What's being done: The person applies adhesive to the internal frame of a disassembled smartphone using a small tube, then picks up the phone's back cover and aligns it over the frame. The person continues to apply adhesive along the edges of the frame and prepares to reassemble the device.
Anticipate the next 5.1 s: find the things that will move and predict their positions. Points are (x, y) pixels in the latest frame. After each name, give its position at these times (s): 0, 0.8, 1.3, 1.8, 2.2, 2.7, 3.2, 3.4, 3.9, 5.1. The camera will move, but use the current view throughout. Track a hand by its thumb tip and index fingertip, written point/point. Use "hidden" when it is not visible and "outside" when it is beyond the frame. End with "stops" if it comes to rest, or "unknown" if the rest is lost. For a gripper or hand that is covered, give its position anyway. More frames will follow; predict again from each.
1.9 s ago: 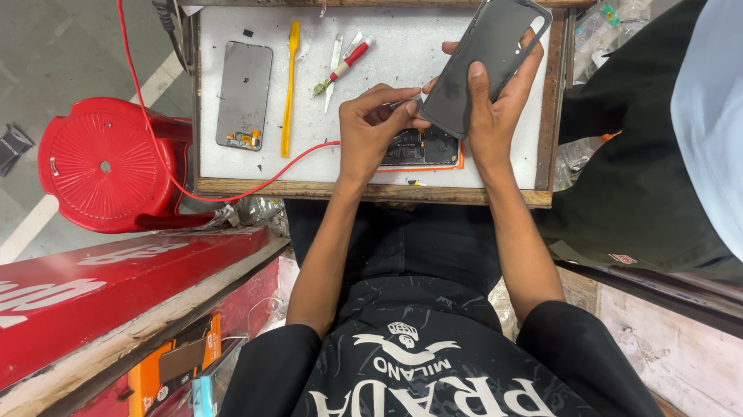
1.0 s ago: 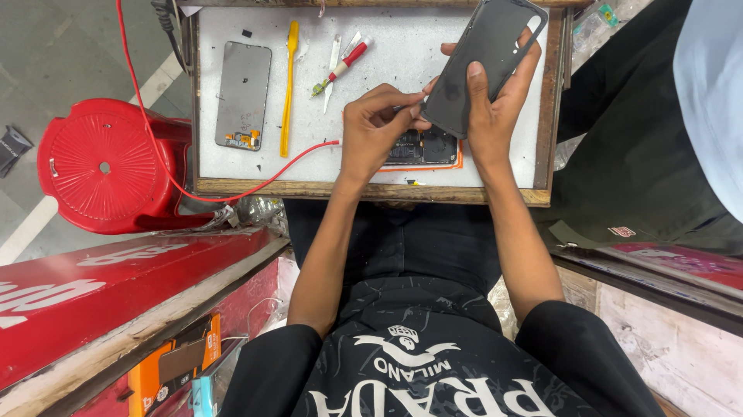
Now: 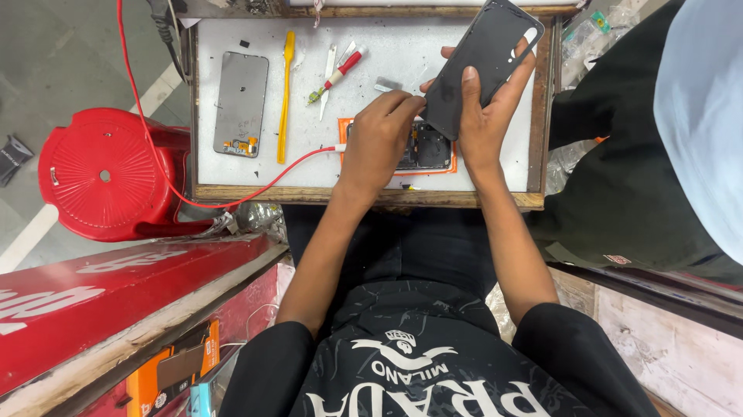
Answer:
right hand: (470, 70)/(511, 34) (472, 67)/(514, 31) (475, 70)/(520, 38) (473, 74)/(523, 45) (471, 75)/(521, 44) stops

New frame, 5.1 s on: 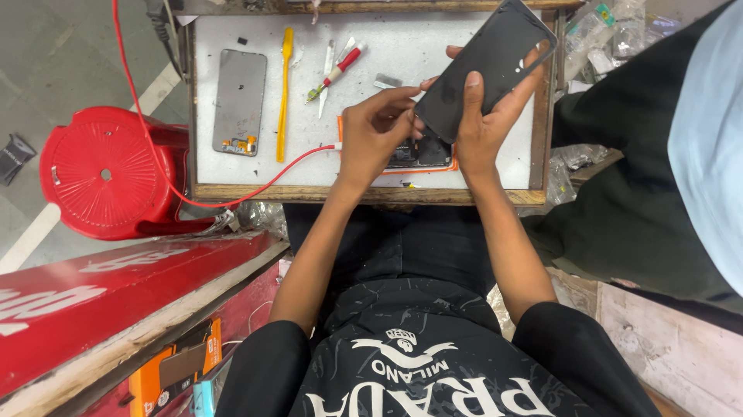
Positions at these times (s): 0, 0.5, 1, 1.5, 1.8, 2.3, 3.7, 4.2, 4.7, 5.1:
small silver razor blade: (388, 82) (388, 82) (388, 82) (388, 82) (388, 82) (388, 82) (406, 90) stops
left hand: (409, 112)/(417, 94) (406, 126)/(415, 109) (404, 122)/(412, 109) (400, 124)/(411, 105) (403, 124)/(411, 104) (405, 112)/(402, 101) (404, 96)/(406, 78) (403, 95)/(405, 80) stops
right hand: (475, 74)/(522, 42) (473, 71)/(515, 32) (471, 71)/(508, 34) (449, 88)/(449, 41) (451, 88)/(449, 49) (455, 76)/(445, 88) (458, 72)/(447, 77) (459, 73)/(449, 82) (455, 76)/(449, 77) (453, 75)/(449, 79)

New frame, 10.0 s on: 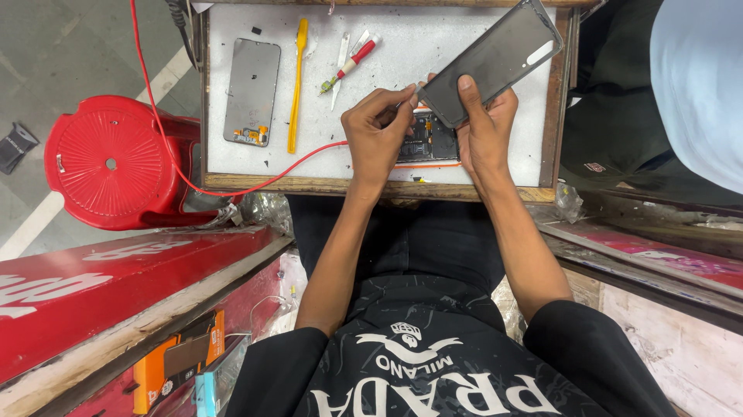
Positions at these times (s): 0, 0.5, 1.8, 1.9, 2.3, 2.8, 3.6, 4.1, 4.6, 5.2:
black phone back cover: (492, 61) (494, 61) (487, 70) (485, 71) (480, 73) (477, 74) (473, 76) (473, 77) (469, 74) (463, 73)
small silver razor blade: (417, 93) (422, 98) (424, 83) (430, 85) (435, 94) (432, 91) (430, 86) hidden hidden hidden
left hand: (416, 99)/(417, 87) (420, 103)/(423, 93) (414, 95)/(417, 80) (421, 99)/(422, 85) (427, 111)/(433, 93) (426, 107)/(430, 90) (429, 89)/(425, 75) (432, 89)/(430, 80) (430, 89)/(426, 84) (428, 80)/(424, 76)
right hand: (464, 79)/(457, 73) (466, 78)/(453, 75) (463, 88)/(451, 79) (461, 91)/(453, 89) (454, 95)/(456, 106) (451, 95)/(452, 104) (450, 95)/(444, 93) (448, 104)/(447, 101) (448, 105)/(446, 106) (452, 104)/(447, 95)

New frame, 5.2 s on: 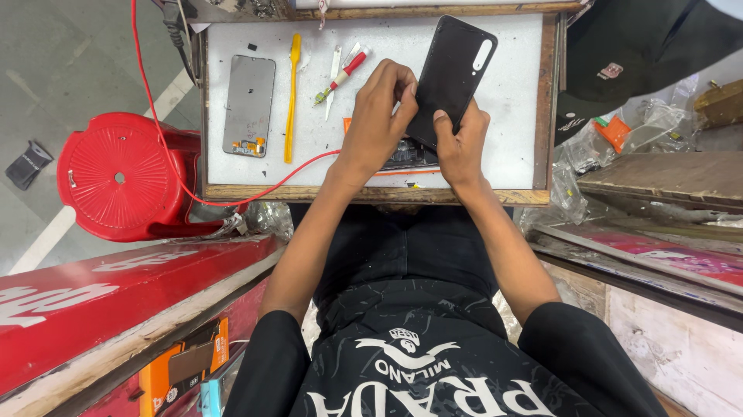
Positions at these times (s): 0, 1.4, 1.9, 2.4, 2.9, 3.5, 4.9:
black phone back cover: (450, 81) (445, 82) (440, 85) (439, 89) (449, 88) (450, 87) (462, 69)
left hand: (415, 89)/(411, 85) (399, 48)/(405, 58) (385, 21)/(394, 31) (367, 3)/(376, 5) (295, 46)/(313, 80) (190, 76)/(194, 85) (325, 115)/(321, 93)
right hand: (441, 111)/(436, 103) (436, 110)/(427, 99) (433, 112)/(426, 102) (433, 114)/(428, 103) (443, 112)/(439, 105) (445, 114)/(437, 99) (475, 88)/(512, 61)

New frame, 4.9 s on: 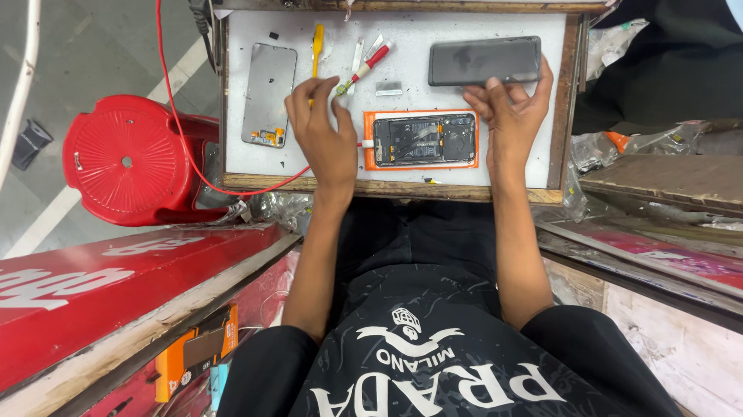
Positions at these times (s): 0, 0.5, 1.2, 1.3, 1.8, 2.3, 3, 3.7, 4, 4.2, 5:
black phone back cover: (485, 61) (487, 60) (461, 60) stops
red-handled screwdriver: (365, 67) (374, 42) (387, 65) stops
metal tweezers: (355, 67) (361, 61) (354, 57) (354, 51) (324, 83) (355, 143) (353, 119) (403, 112) (403, 109) (429, 110) (449, 109)
left hand: (340, 104)/(338, 81) (364, 76)/(359, 77) (343, 78)/(338, 73) (345, 76)/(343, 67) (349, 83)/(348, 81) (373, 129)/(365, 130) (379, 118)/(375, 115) (422, 115)/(418, 112) (426, 114)/(419, 112) (450, 115)/(442, 109) (466, 117)/(461, 108)
right hand: (495, 82)/(533, 56) (495, 81)/(531, 62) (488, 81)/(516, 59) (487, 80)/(507, 60) (496, 77)/(503, 64) (434, 121)/(436, 105) (454, 168)/(481, 104) (455, 166)/(482, 108) (455, 167)/(482, 108) (454, 167)/(482, 107) (456, 165)/(491, 94)

